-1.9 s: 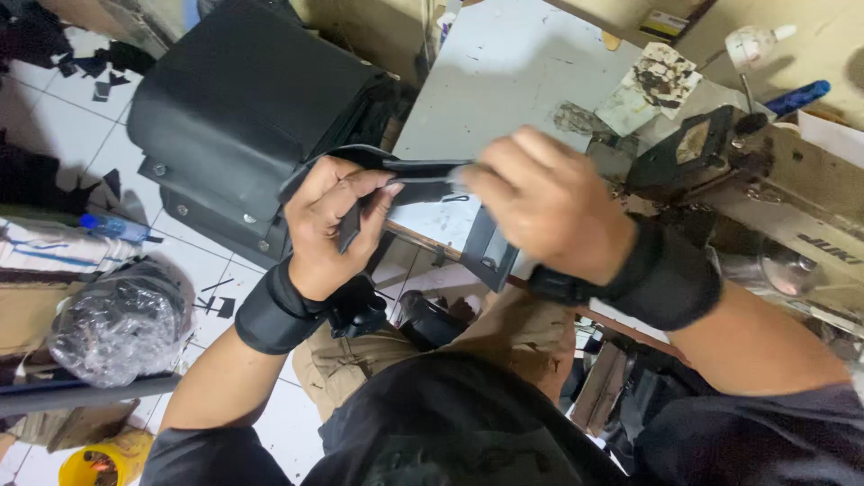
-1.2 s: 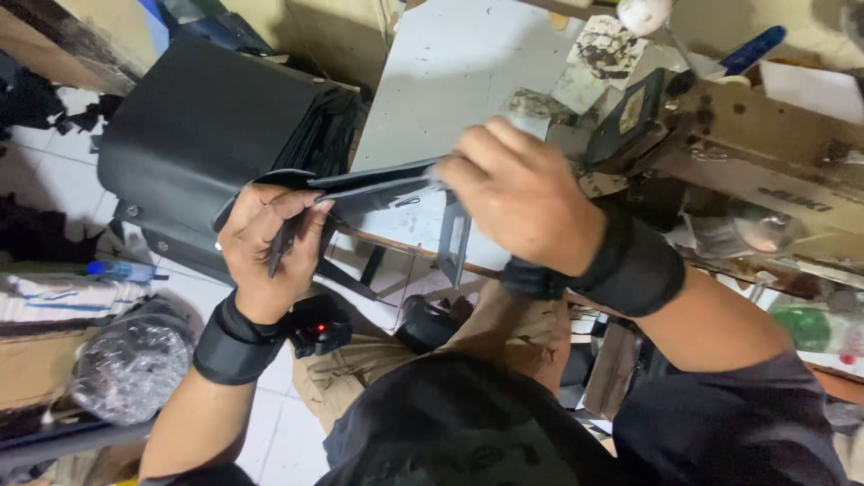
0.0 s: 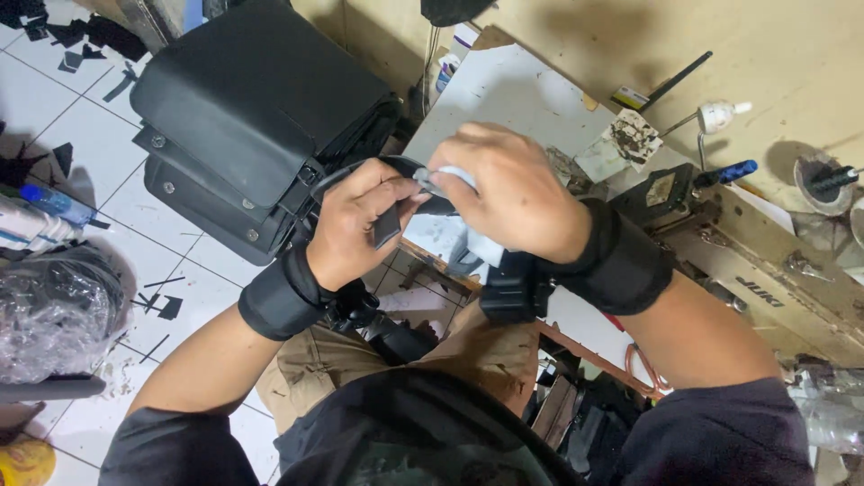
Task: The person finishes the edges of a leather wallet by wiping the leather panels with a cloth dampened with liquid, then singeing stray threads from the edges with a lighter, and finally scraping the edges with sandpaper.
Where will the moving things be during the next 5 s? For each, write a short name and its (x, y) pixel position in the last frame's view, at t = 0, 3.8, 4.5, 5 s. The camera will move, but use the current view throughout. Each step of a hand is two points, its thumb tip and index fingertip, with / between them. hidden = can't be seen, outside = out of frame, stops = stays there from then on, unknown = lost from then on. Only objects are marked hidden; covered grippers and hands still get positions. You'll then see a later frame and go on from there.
black leather wallet: (402, 189) hidden (378, 161) (484, 198)
stained white cloth: (462, 203) (819, 431) (853, 398) (611, 224)
clear plastic bottle with green liquid: (830, 405) (778, 397) (779, 373) (824, 382)
right hand: (441, 179)/(439, 170) (837, 421)/(858, 432) (859, 388)/outside (590, 198)/(590, 187)

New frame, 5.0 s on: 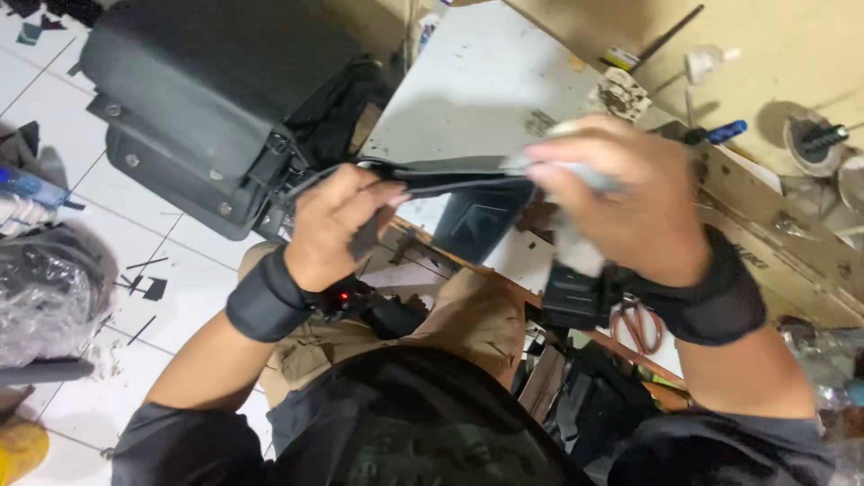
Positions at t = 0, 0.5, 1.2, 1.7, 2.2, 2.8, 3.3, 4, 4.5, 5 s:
black leather wallet: (439, 182) (386, 202) (426, 190) (412, 184) (427, 188) (430, 190) (438, 176) (440, 182) (480, 188) (647, 421)
stained white cloth: (567, 196) (412, 201) (556, 162) (382, 195) (535, 176) (546, 169) (381, 192) (586, 157) (610, 188) outside
left hand: (389, 204)/(398, 186) (379, 239)/(382, 212) (364, 224)/(371, 207) (377, 230)/(379, 213) (376, 221)/(379, 206) (370, 215)/(369, 207) (366, 224)/(369, 205) (378, 200)/(371, 194) (361, 200)/(363, 183) (558, 322)/(577, 289)
right hand: (541, 170)/(541, 158) (419, 203)/(419, 195) (548, 178)/(545, 172) (392, 216)/(388, 200) (539, 178)/(541, 183) (549, 171)/(547, 172) (396, 222)/(398, 207) (566, 177)/(572, 153) (599, 201)/(626, 194) outside

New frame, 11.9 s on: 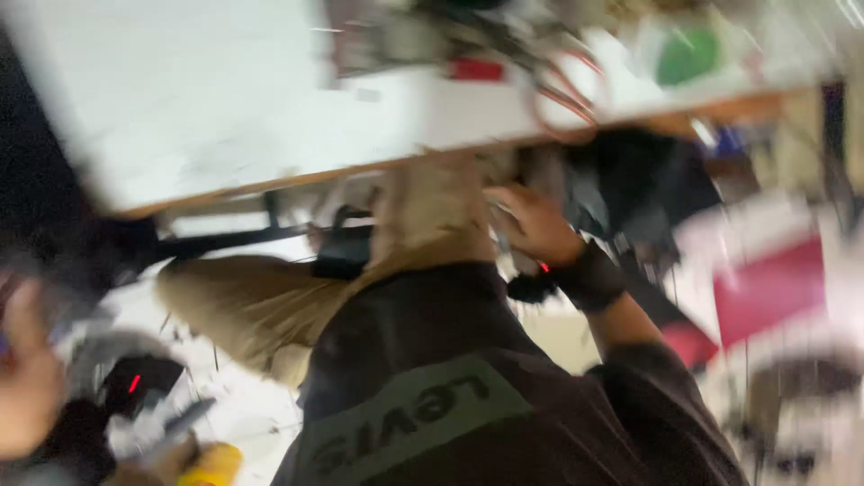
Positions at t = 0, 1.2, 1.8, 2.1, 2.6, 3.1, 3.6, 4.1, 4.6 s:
black leather wallet: hidden outside outside outside (70, 254) (74, 219) (77, 215) (92, 233) (36, 237)
stained white cloth: hidden (394, 188) (355, 155) (316, 125) stops
red lighter: (475, 70) (475, 70) (475, 70) (475, 70) (475, 70) (475, 70) (431, 92) (389, 114) (256, 212)
left hand: (27, 311)/(18, 307) (88, 339)/outside outside unknown
right hand: (495, 212)/(490, 194) (366, 166)/(367, 156) (351, 129)/(343, 73) (287, 158)/(266, 74) (118, 195)/outside (181, 173)/(112, 112) (463, 130)/(447, 100) (378, 115)/(379, 96) (240, 205)/(208, 196)

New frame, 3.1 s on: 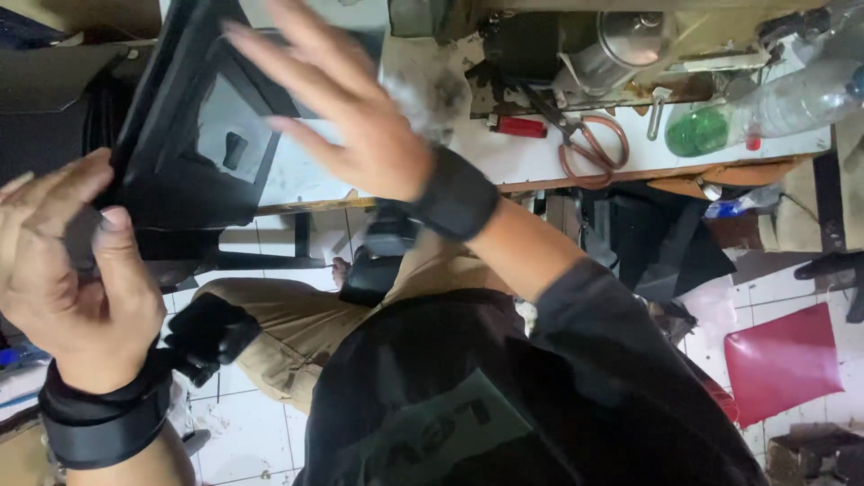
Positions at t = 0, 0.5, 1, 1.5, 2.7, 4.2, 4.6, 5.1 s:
black leather wallet: (196, 128) (193, 126) (219, 142) (175, 132) (176, 131) (217, 129) (209, 136) (196, 166)
red lighter: (520, 127) (484, 123) (446, 118) (357, 163) (243, 183) (226, 214) (216, 219) (276, 188)
left hand: (109, 220)/(100, 190) (58, 218)/(28, 168) (119, 209)/(82, 153) (112, 194)/(71, 155) (118, 209)/(81, 172) (176, 229)/(173, 211) (191, 238)/(184, 217) (186, 252)/(177, 240)
right hand: (286, 115)/(264, 45) (509, 146)/(503, 117) (439, 116)/(444, 100) (359, 147)/(332, 134) (223, 136)/(236, 185) (214, 196)/(240, 191) (208, 209)/(228, 187) (232, 207)/(212, 185)

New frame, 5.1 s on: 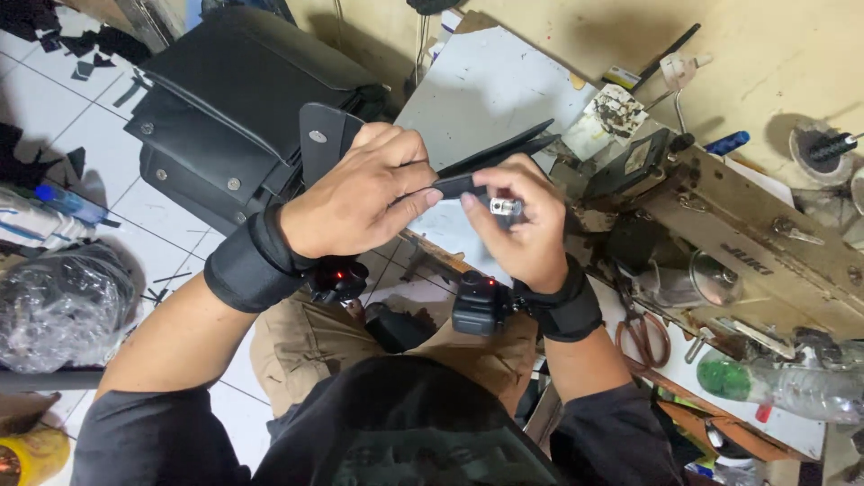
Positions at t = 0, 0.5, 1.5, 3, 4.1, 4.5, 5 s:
red lighter: (505, 207) (531, 181) (493, 221) (487, 228) (466, 226) (473, 224) (484, 219)
right hand: (468, 200)/(476, 181) (485, 178)/(482, 187) (476, 186)/(476, 173) (470, 189)/(473, 172) (458, 196)/(459, 170) (466, 199)/(454, 177) (465, 185)/(460, 169)

